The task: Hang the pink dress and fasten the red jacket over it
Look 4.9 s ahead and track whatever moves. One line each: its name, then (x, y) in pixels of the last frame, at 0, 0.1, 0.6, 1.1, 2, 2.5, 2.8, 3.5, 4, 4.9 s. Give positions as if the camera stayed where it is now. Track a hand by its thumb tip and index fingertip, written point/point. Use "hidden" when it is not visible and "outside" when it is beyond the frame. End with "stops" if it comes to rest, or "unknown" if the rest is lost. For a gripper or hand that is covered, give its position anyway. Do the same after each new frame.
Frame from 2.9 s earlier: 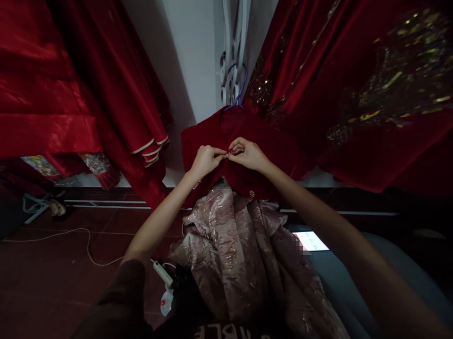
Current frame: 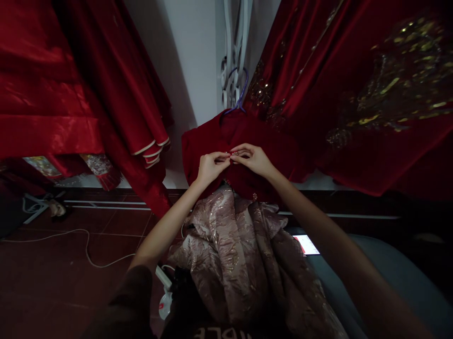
left hand: (230, 161)/(231, 157) (230, 161)/(232, 156) (231, 164)/(237, 157) (211, 180)/(213, 176) (205, 169)/(203, 168) (209, 169)/(208, 164) (209, 169)/(208, 165) (209, 171)/(210, 169) (206, 181)/(206, 177) (205, 191)/(202, 189)
right hand: (233, 160)/(232, 153) (232, 159)/(232, 153) (233, 155)/(235, 152) (236, 197)/(241, 174) (211, 171)/(210, 166) (212, 167)/(210, 164) (211, 168)/(209, 165) (211, 168)/(216, 165) (238, 180)/(237, 182) (237, 191)/(240, 190)

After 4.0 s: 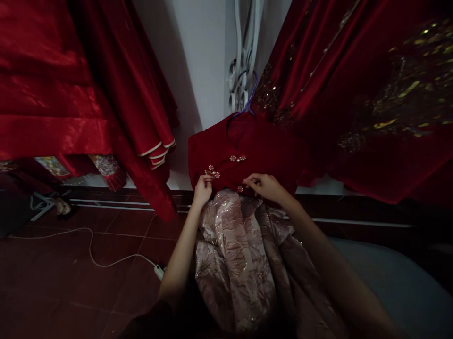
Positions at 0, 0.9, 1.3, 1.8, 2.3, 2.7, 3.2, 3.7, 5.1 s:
left hand: (210, 184)/(211, 179) (210, 193)/(207, 192) (229, 200)/(227, 200) (227, 196)/(223, 198) (226, 202)/(227, 201) stops
right hand: (244, 183)/(243, 185) (243, 195)/(246, 193) (232, 188)/(231, 188) (228, 192)/(229, 191) (232, 197)/(232, 196) stops

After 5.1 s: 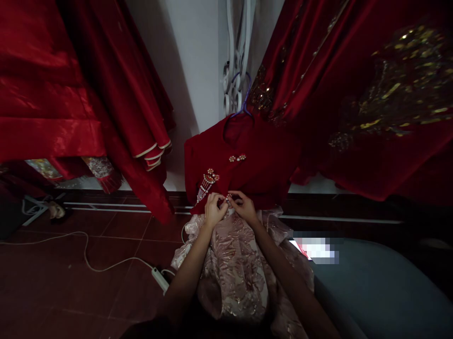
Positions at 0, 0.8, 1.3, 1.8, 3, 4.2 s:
left hand: (225, 203)/(225, 201) (227, 203)/(226, 199) (227, 201)/(225, 200) (230, 202)/(227, 202) (237, 168)/(237, 165) (239, 157)/(235, 156)
right hand: (230, 199)/(228, 193) (233, 199)/(231, 195) (232, 200)/(232, 197) (229, 205)/(230, 197) (237, 203)/(244, 205) (240, 187)/(247, 183)

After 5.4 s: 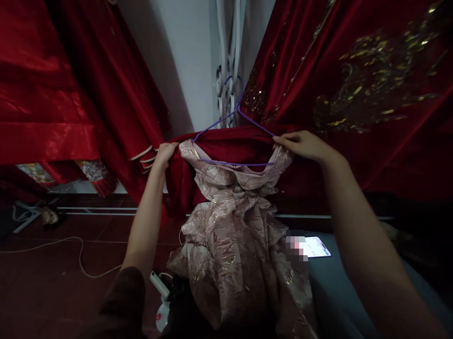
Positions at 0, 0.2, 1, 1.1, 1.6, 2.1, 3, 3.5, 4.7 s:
red jacket: (226, 148) (186, 183) (194, 197) stops
left hand: (178, 144)/(179, 146) (183, 164)/(186, 166) (194, 141)/(196, 134) (193, 142)/(195, 136) (183, 158)/(184, 157) (226, 165)/(229, 163) (223, 172)/(222, 172) (230, 165)/(231, 166) (176, 147)/(175, 149)
right hand: (274, 140)/(274, 147) (281, 143)/(275, 147) (283, 143)/(279, 138) (285, 142)/(280, 139) (302, 151)/(296, 147) (276, 172)/(268, 169) (307, 153)/(308, 149) (272, 129)/(269, 124) (270, 125)/(268, 128)

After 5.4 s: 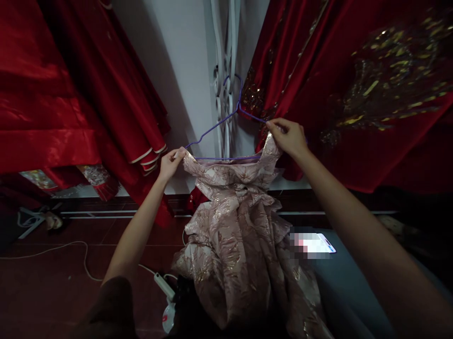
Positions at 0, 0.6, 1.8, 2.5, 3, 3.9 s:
red jacket: (196, 200) (196, 200) (197, 197) (184, 197) (178, 181) (180, 184)
purple hanger: (237, 112) (239, 111) (237, 112) (236, 112) (236, 129) (233, 121)
left hand: (183, 153)/(184, 152) (195, 143)/(196, 143) (195, 199)/(191, 197) (194, 171)/(194, 172) (195, 141)/(193, 145) (185, 149)/(184, 152)
right hand: (269, 125)/(266, 127) (268, 124)/(267, 127) (262, 128)/(260, 134) (261, 128)/(258, 135) (264, 138)/(261, 142) (262, 133)/(260, 138)

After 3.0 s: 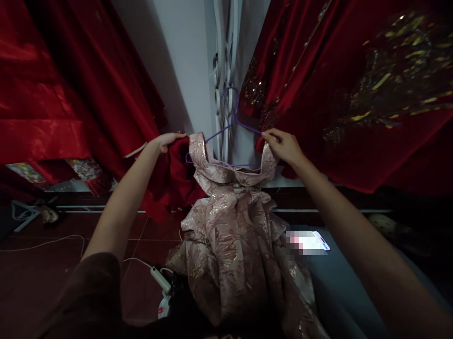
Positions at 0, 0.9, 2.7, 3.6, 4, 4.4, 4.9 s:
red jacket: (173, 177) (175, 180) (186, 168) (203, 154) (212, 151) (225, 143) (226, 146)
purple hanger: (235, 123) (233, 114) stops
left hand: (192, 135)/(190, 140) (182, 144)/(180, 147) (197, 125)/(196, 135) (198, 137)/(194, 143) (200, 138)/(197, 145) (195, 135)/(192, 142) (204, 142)/(202, 142)
right hand: (264, 134)/(261, 138) (263, 128)/(260, 133) (226, 157)/(226, 164) (253, 139)/(251, 131) (278, 147)/(277, 144) (291, 125)/(284, 118) unknown

